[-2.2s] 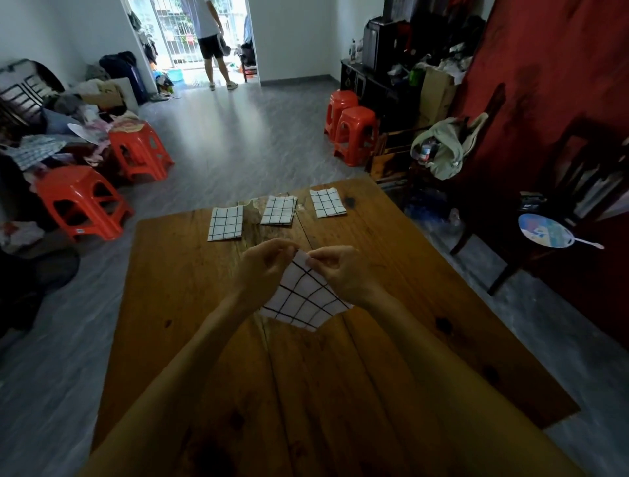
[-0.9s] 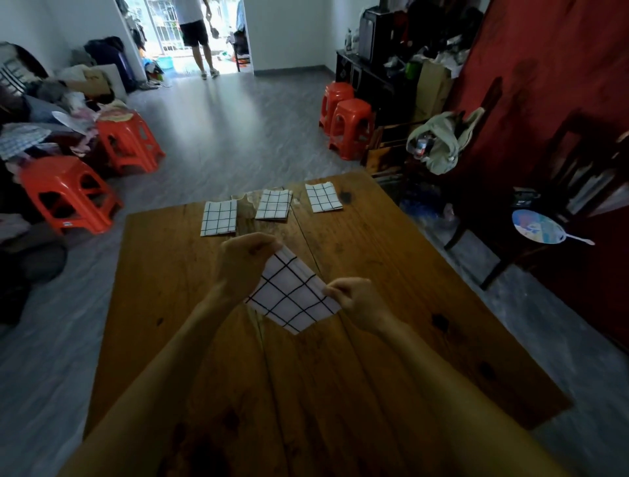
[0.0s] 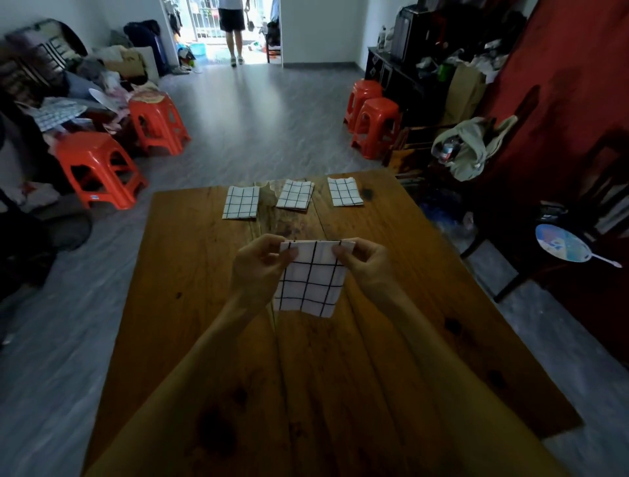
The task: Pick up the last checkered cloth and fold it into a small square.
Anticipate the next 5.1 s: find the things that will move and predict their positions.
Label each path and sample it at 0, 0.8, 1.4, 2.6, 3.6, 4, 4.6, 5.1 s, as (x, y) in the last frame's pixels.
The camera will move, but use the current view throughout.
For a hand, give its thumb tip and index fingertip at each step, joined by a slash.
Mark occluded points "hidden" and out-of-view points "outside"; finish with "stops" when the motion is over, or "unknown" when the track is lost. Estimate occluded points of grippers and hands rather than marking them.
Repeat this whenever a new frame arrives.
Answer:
white checkered cloth: (313, 277) (304, 283) (309, 275) (297, 337) (310, 338) stops
left hand: (293, 249)/(290, 245) (283, 249)/(285, 237) (281, 245)/(278, 216) (276, 291)/(276, 291) (309, 321)/(318, 300) (319, 326)/(319, 302) stops
right hand: (335, 248)/(333, 250) (334, 249)/(328, 248) (334, 244)/(333, 237) (323, 287)/(315, 289) (317, 329)/(321, 314) (320, 342)/(331, 322) (320, 329)/(327, 311) (324, 375)/(333, 362)

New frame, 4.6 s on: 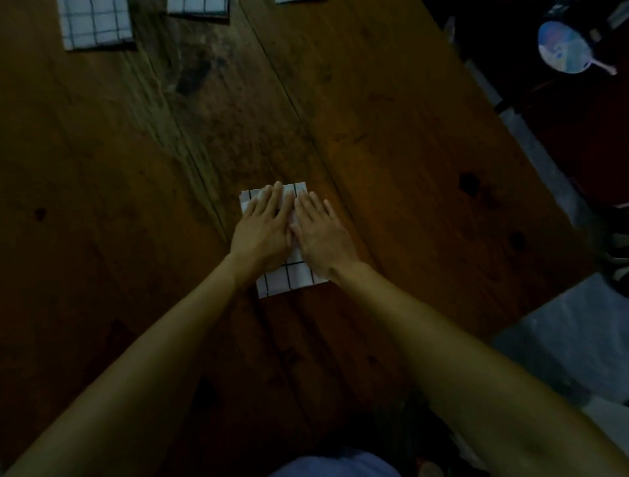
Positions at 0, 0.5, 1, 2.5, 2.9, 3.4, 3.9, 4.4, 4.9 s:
white checkered cloth: (283, 239) (281, 239) (279, 238) (288, 246) (264, 214) (162, 246) outside outside outside
left hand: (296, 220)/(289, 187) (296, 218)/(289, 185) (296, 217)/(288, 185) (275, 202)/(277, 194) (232, 164)/(234, 163) (55, 173)/(78, 169) outside unknown
right hand: (295, 224)/(300, 196) (313, 288)/(321, 264) (301, 247)/(308, 220) (290, 198)/(296, 190) (277, 171)/(275, 171) (200, 157)/(179, 176) (18, 166)/(7, 197) outside unknown

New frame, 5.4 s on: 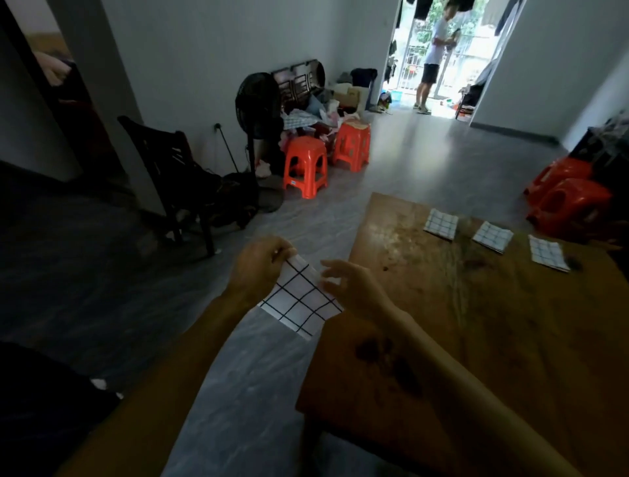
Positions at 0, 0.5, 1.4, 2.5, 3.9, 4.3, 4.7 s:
white checkered cloth: (300, 297) (218, 249) (252, 167) (372, 140) (406, 186) (400, 206) (396, 213)
left hand: (287, 250)/(292, 252) (197, 237)/(193, 230) (240, 156)/(239, 153) (372, 128)/(375, 127) (419, 186)/(423, 189) (414, 206)/(417, 212) (409, 214)/(412, 221)
right hand: (317, 283)/(318, 266) (235, 229)/(234, 240) (260, 160)/(262, 155) (379, 140)/(386, 142) (401, 186)/(403, 189) (391, 205)/(385, 213) (386, 208)/(378, 214)

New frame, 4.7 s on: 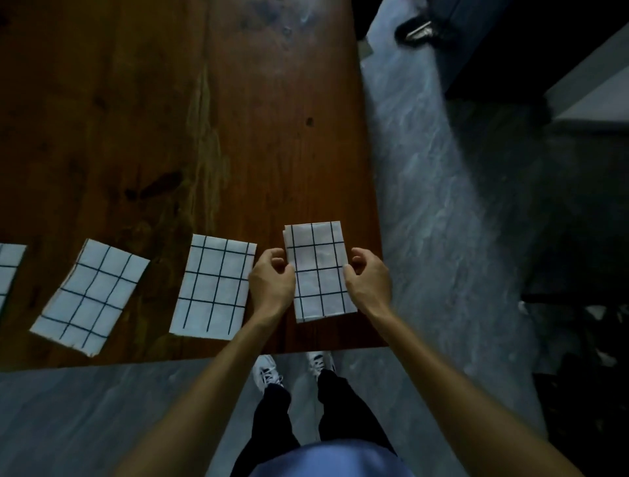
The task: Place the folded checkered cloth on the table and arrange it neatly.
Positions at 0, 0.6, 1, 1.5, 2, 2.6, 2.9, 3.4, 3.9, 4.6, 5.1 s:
white checkered cloth: (90, 297) (90, 297) (90, 297) (90, 297) (90, 297) (90, 297) (100, 294) (93, 289) (93, 283) (71, 287) (71, 287)
white checkered cloth: (7, 270) (7, 270) (7, 270) (7, 270) (7, 270) (7, 270) (7, 270) (7, 270) (7, 270) (8, 285) (8, 279)
left hand: (291, 262)/(281, 248) (291, 279)/(288, 256) (289, 274)/(286, 257) (183, 298)/(168, 284) (190, 278)/(187, 263) (134, 282)/(127, 266) (62, 306)/(50, 287) (60, 302)/(60, 283) (70, 295)/(68, 278) outside outside
right hand: (345, 263)/(355, 246) (342, 276)/(343, 258) (338, 280)/(340, 261) (248, 283)/(248, 277) (246, 265)/(250, 250) (194, 270)/(193, 254) (121, 301)/(126, 286) (111, 294)/(126, 267) (119, 288)/(127, 263) outside/(6, 275) outside/(3, 272)

